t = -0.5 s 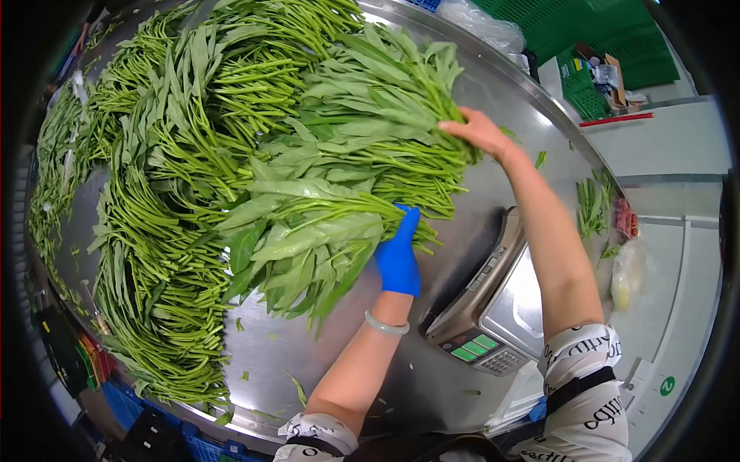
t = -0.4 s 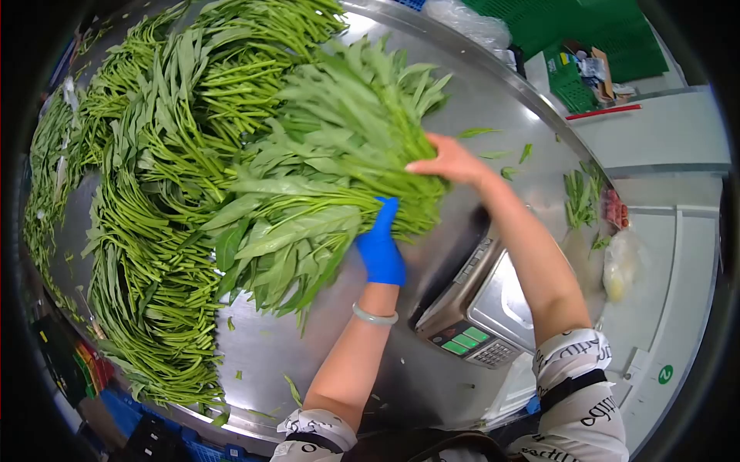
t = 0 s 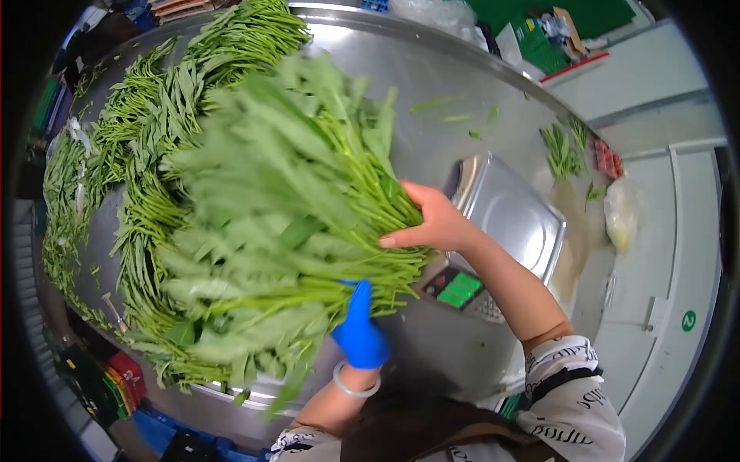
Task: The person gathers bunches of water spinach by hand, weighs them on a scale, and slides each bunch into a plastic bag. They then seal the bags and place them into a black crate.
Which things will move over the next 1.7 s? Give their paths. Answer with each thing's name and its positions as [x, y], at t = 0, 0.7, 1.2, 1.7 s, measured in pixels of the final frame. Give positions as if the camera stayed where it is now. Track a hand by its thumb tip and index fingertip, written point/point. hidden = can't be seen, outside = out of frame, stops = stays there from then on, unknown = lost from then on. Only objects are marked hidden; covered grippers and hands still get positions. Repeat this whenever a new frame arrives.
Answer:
bunch of water spinach: [272, 310] [267, 402] [267, 369] [265, 349]
large bunch of water spinach: [295, 185] [325, 346] [319, 380] [319, 380]
bunch of water spinach: hidden hidden [347, 215] [385, 187]
left hand: [364, 289]/[341, 267] [333, 413]/[321, 399] [332, 386]/[310, 366] [331, 364]/[315, 347]
right hand: [382, 241]/[372, 194] [363, 276]/[370, 253] [371, 264]/[381, 239] [413, 254]/[398, 248]

